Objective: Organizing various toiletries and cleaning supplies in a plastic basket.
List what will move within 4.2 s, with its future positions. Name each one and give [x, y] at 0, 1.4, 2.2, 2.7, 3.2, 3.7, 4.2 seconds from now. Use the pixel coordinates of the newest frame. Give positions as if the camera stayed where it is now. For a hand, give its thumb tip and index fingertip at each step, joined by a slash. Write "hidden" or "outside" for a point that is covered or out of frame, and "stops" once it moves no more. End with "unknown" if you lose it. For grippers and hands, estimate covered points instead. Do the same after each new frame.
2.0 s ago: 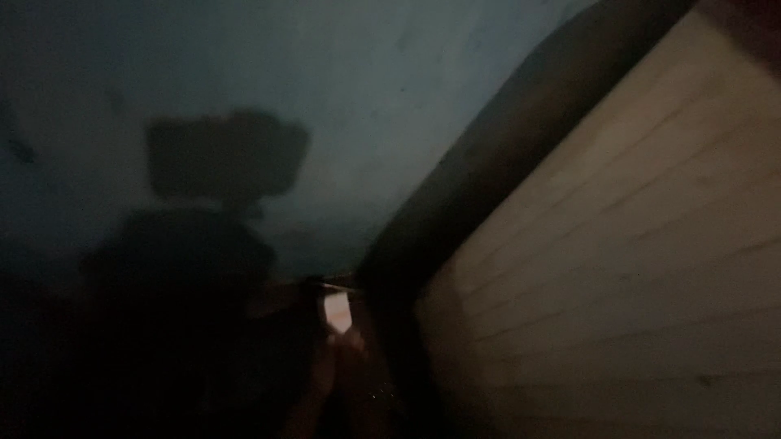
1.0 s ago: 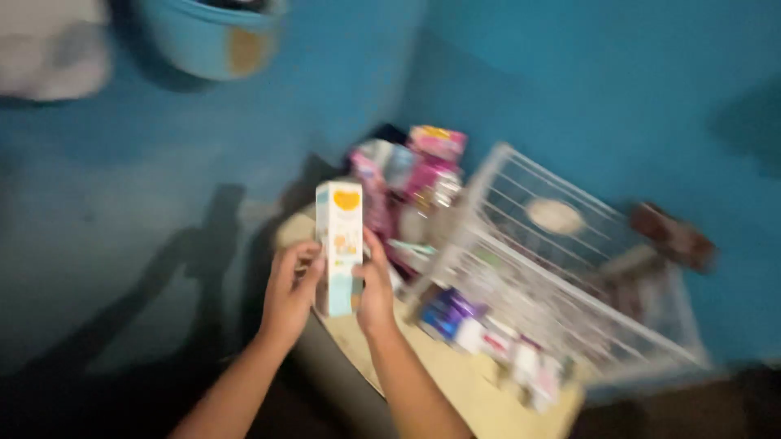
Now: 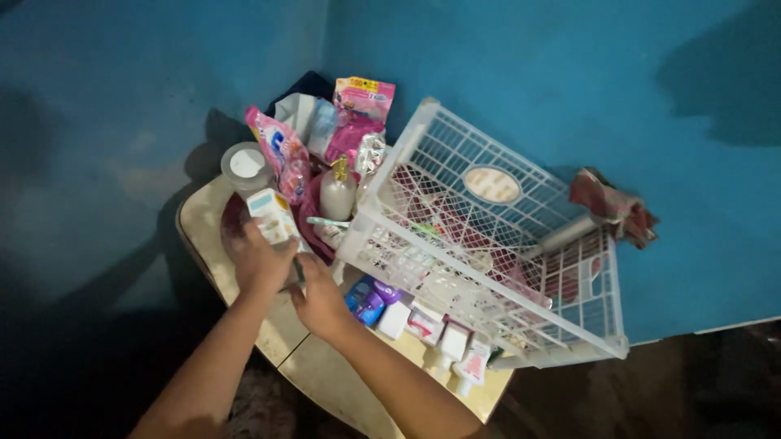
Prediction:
red plaid cleaning cloth: [614, 207] [614, 207] [581, 191] [652, 210] [629, 122] [422, 169] [387, 159]
left hand: [297, 242]/[255, 219] [284, 243]/[262, 210] [428, 207]/[426, 175] [417, 209]/[409, 163] [406, 156]/[398, 127] [380, 178]/[374, 144] [379, 188]/[371, 173]
right hand: [295, 290]/[297, 252] [286, 277]/[292, 228] [585, 196]/[590, 185] [652, 224]/[676, 205] [613, 146]/[648, 118] [422, 141]/[426, 124] [401, 154]/[387, 125]

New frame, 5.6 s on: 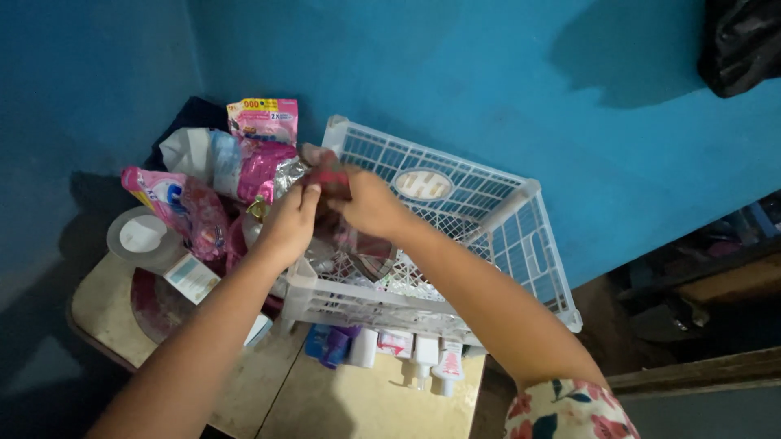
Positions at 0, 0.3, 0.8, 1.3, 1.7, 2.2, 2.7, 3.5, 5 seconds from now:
red plaid cleaning cloth: [333, 201] [334, 211] [345, 203] [378, 237] [356, 283] [397, 294] [470, 301] [510, 297] [510, 241]
left hand: [316, 185]/[318, 179] [322, 189]/[322, 180] [332, 192]/[311, 167] [337, 189]/[317, 159] [359, 211]/[357, 199] [382, 267]/[375, 250] [415, 290]/[406, 273] [457, 311]/[435, 306] [481, 323]/[463, 318]
right hand: [332, 203]/[332, 179] [324, 234]/[322, 219] [337, 170]/[331, 146] [384, 252]/[373, 227] [349, 319]/[351, 276] [420, 330]/[410, 291] [463, 341]/[482, 292] [546, 319]/[549, 310] [526, 261]/[525, 241]

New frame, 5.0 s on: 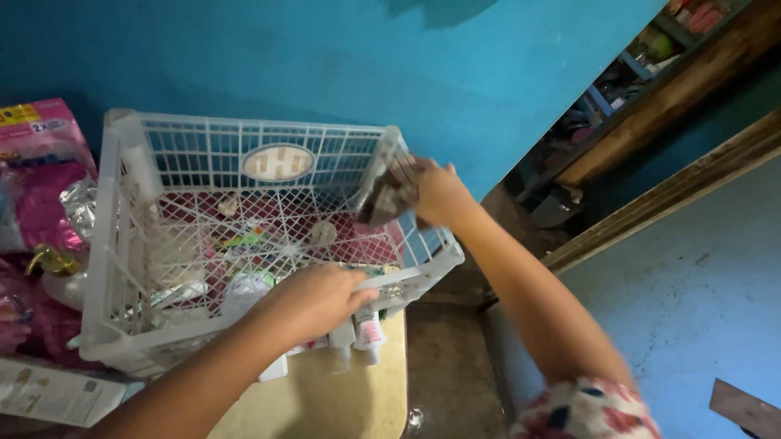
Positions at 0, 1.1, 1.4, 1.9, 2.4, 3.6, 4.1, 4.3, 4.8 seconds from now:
red plaid cleaning cloth: [393, 191] [344, 145] [322, 138] [193, 139] [233, 149] [179, 223] [188, 293] [204, 215] [191, 283]
left hand: [374, 294]/[359, 293] [284, 227]/[258, 180] [132, 191]/[115, 137] [135, 210]/[127, 146] [128, 199]/[109, 151] [121, 199]/[106, 148] [123, 199]/[108, 147] [138, 182]/[107, 149] [170, 188]/[97, 151]
right hand: [413, 207]/[408, 186] [366, 141]/[365, 127] [353, 127]/[362, 95] [207, 163]/[197, 152] [293, 158]/[252, 118] [172, 216]/[161, 204] [192, 276]/[170, 267] [211, 185]/[196, 177] [194, 308]/[170, 307]

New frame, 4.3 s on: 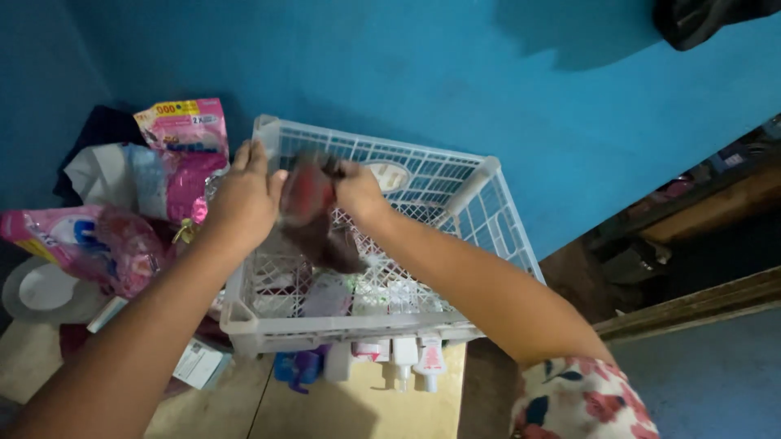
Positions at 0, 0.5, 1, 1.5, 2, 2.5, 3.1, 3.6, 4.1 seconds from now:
red plaid cleaning cloth: [314, 210] [290, 267] [421, 238] [315, 234] [378, 201] [386, 249] [276, 170] [280, 103] [285, 151]
left hand: [274, 172]/[256, 139] [299, 182]/[250, 140] [287, 208]/[259, 145] [280, 202]/[257, 147] [264, 185]/[265, 150] [266, 190]/[277, 153] [268, 196]/[257, 106] [267, 193]/[244, 143] [265, 191]/[244, 144]
right hand: [326, 184]/[314, 174] [288, 291]/[269, 285] [448, 259]/[442, 256] [319, 293]/[277, 255] [387, 213]/[365, 180] [417, 229]/[390, 208] [281, 186]/[269, 116] [291, 125]/[274, 75] [275, 108]/[265, 84]

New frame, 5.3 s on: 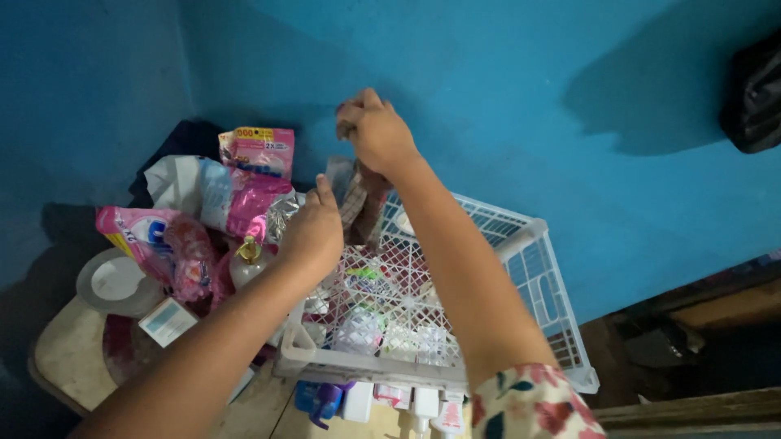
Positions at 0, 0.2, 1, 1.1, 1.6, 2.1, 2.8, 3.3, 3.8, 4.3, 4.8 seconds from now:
red plaid cleaning cloth: [362, 189] [347, 210] [312, 285] [321, 293] [443, 306] [480, 335] [688, 315] [548, 303] [539, 248] outside [497, 388]
left hand: [324, 222]/[314, 177] [325, 219]/[319, 191] [318, 228]/[337, 207] [320, 218]/[337, 222] [327, 246]/[334, 208] [482, 340]/[472, 281] [484, 374]/[464, 343] [501, 376]/[498, 360] [500, 380]/[492, 365] [506, 375]/[505, 359] [490, 371]/[545, 346]
right hand: [351, 137]/[341, 139] [338, 177]/[325, 158] [316, 362]/[293, 347] [316, 365]/[291, 348] [469, 336]/[450, 329] [467, 372]/[462, 356] [724, 329]/[737, 300] [563, 306]/[554, 290] [547, 222]/[546, 212] outside [541, 390]/[559, 375]

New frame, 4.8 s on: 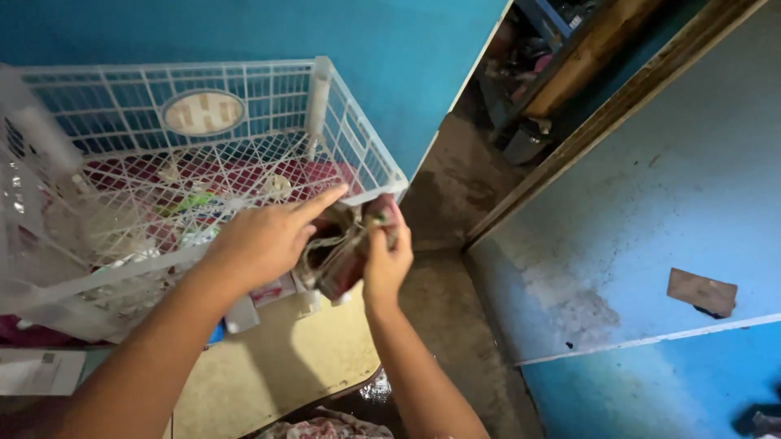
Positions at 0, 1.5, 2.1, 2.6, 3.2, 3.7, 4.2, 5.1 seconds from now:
red plaid cleaning cloth: [345, 246] [334, 275] [354, 303] [320, 279] [268, 305] [193, 298] [230, 315] [200, 351]
left hand: [305, 234]/[343, 186] [301, 224]/[302, 206] [297, 229]/[299, 216] [297, 226]/[300, 210] [291, 233]/[293, 213] [132, 265]/[140, 250] [130, 271]/[132, 249] [92, 284]/[70, 273]
right hand: [381, 226]/[393, 207] [365, 242]/[377, 207] [385, 244]/[383, 233] [343, 251]/[344, 224] [286, 275]/[297, 252] [209, 311]/[196, 269] [234, 311]/[222, 296] [182, 332]/[168, 304]

